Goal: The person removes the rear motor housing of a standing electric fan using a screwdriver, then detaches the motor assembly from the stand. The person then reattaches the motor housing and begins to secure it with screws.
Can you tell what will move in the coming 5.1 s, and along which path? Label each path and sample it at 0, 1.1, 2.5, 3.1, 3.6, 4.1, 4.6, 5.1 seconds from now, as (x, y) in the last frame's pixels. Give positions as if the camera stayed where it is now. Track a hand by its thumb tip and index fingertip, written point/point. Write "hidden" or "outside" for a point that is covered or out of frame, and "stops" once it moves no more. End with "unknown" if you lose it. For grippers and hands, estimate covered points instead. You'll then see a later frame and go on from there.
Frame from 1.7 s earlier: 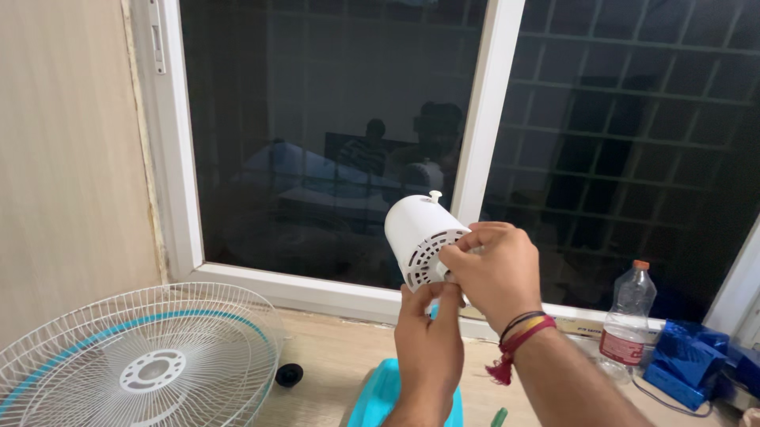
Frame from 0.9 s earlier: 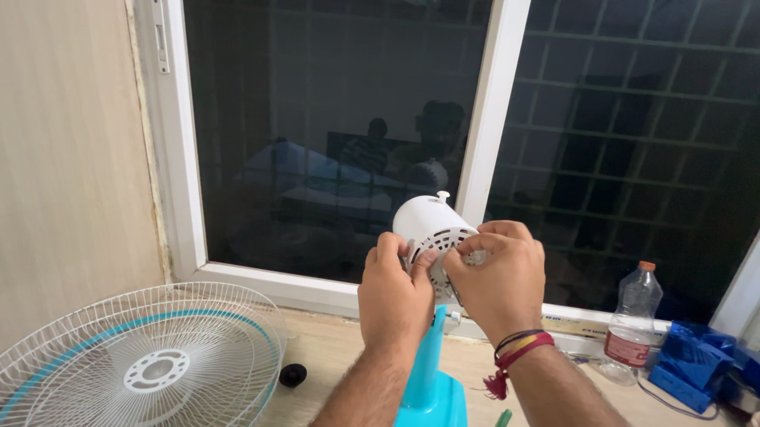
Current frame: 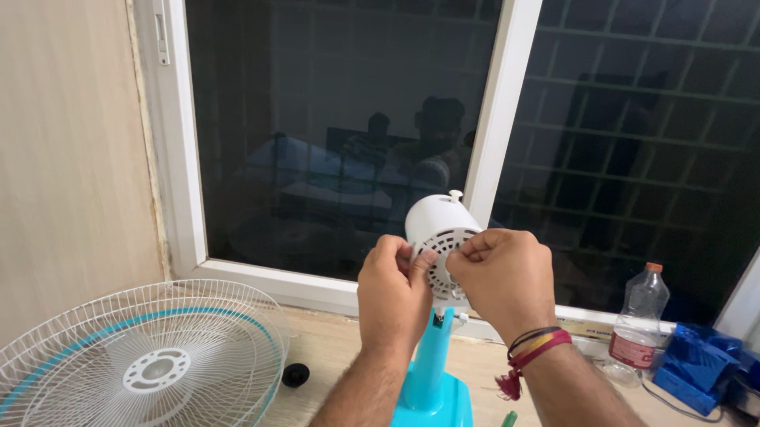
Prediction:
right hand: (454, 255)/(467, 252) (461, 248)/(471, 246) (463, 240)/(464, 237) (466, 248)/(471, 241) (466, 242)/(470, 239) (459, 251)/(467, 245) (461, 242)/(462, 236) (466, 253)/(475, 253)

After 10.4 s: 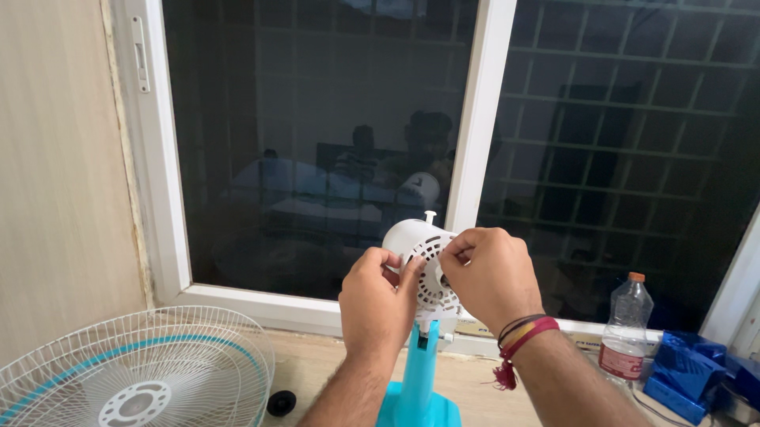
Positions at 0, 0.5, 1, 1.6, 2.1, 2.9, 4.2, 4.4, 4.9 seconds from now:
green-handled screwdriver: hidden hidden hidden hidden outside (493, 265) (463, 265) (457, 265) (469, 259)
left hand: (420, 259)/(401, 270) (421, 259)/(401, 269) (420, 258)/(402, 270) (418, 260)/(396, 271) (417, 260)/(394, 268) (413, 259)/(392, 255) stops
right hand: (447, 255)/(452, 252) (442, 260)/(450, 260) (440, 257)/(453, 261) (454, 255)/(456, 258) outside/(470, 413) (508, 279)/(508, 274) (460, 272)/(473, 274) (460, 269)/(469, 258) (463, 260)/(478, 258)

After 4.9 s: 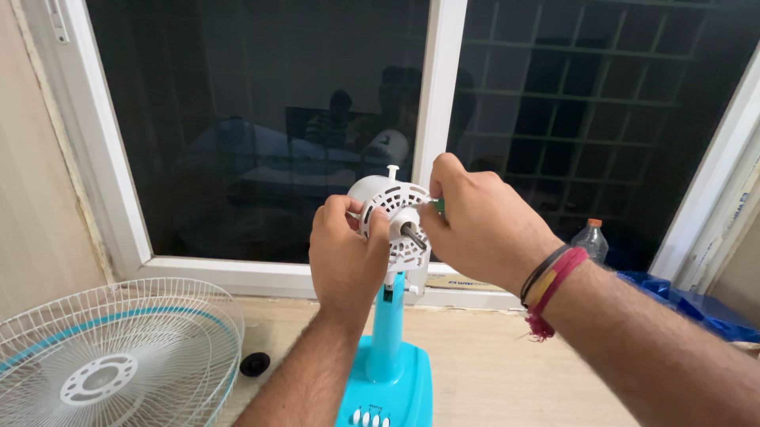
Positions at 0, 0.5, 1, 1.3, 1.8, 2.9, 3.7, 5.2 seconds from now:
green-handled screwdriver: (435, 204) (430, 203) (416, 209) (442, 203) (435, 206) (426, 208) (429, 205) (440, 203)
left hand: (379, 213)/(361, 214) (379, 214)/(360, 215) (378, 214)/(361, 216) (378, 212)/(359, 214) (379, 212)/(361, 215) (378, 212)/(361, 214) (379, 210)/(360, 213) (387, 212)/(372, 198)
right hand: (428, 206)/(444, 204) (428, 205)/(446, 204) (416, 195)/(444, 210) (436, 209)/(444, 201) (436, 213)/(445, 208) (435, 224)/(446, 214) (432, 209)/(454, 211) (435, 200)/(443, 199)

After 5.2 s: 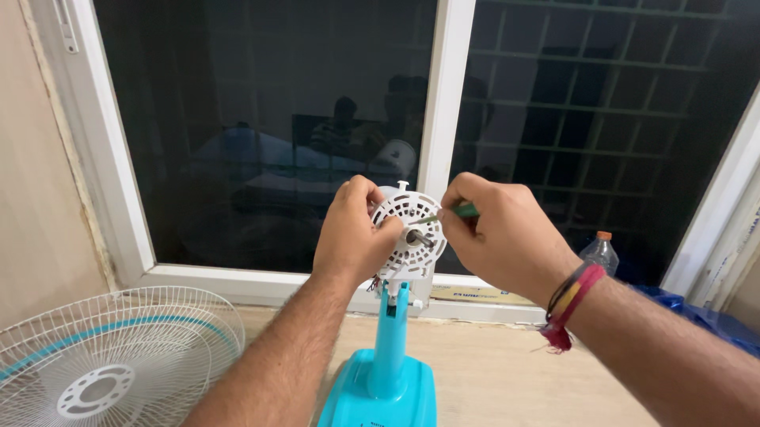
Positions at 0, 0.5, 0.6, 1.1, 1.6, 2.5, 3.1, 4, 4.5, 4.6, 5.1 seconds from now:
green-handled screwdriver: (446, 215) (442, 209) (442, 211) (436, 210) (435, 211) (422, 216) (444, 215) (410, 239) (417, 235) (417, 233) (454, 228)
left hand: (392, 223)/(377, 208) (388, 221)/(377, 206) (390, 220)/(377, 204) (389, 220)/(376, 204) (387, 221)/(376, 206) (385, 227)/(377, 212) (386, 226)/(389, 192) (385, 231)/(391, 220) (402, 242)/(412, 220) (402, 241)/(412, 217) (420, 243)/(408, 212)
right hand: (442, 212)/(449, 211) (445, 217)/(454, 215) (442, 219)/(452, 216) (438, 217)/(449, 215) (437, 217)/(445, 217) (418, 213)/(442, 215) (448, 221)/(444, 252) (404, 250)/(405, 280) (413, 243)/(411, 276) (415, 245)/(412, 276) (457, 240)/(461, 239)

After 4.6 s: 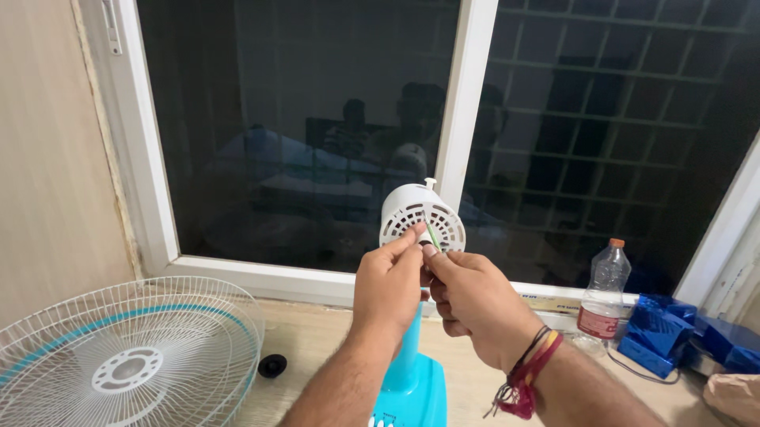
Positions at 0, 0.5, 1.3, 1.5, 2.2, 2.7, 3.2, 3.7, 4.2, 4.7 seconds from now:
green-handled screwdriver: (433, 238) (469, 235) (453, 234) (452, 234) (446, 233) hidden hidden hidden (443, 236) (441, 238)
left hand: (418, 245)/(428, 223) (436, 248)/(424, 218) (446, 252)/(427, 218) (449, 251)/(427, 218) (442, 254)/(423, 214) (449, 251)/(427, 212) (452, 257)/(427, 218) stops
right hand: (431, 249)/(427, 279) (472, 247)/(475, 246) (457, 240)/(475, 236) (458, 242)/(472, 234) (460, 245)/(472, 235) (460, 250)/(467, 242) (459, 259)/(471, 259) (458, 260)/(467, 252) (463, 268)/(466, 248) (451, 261)/(463, 245)

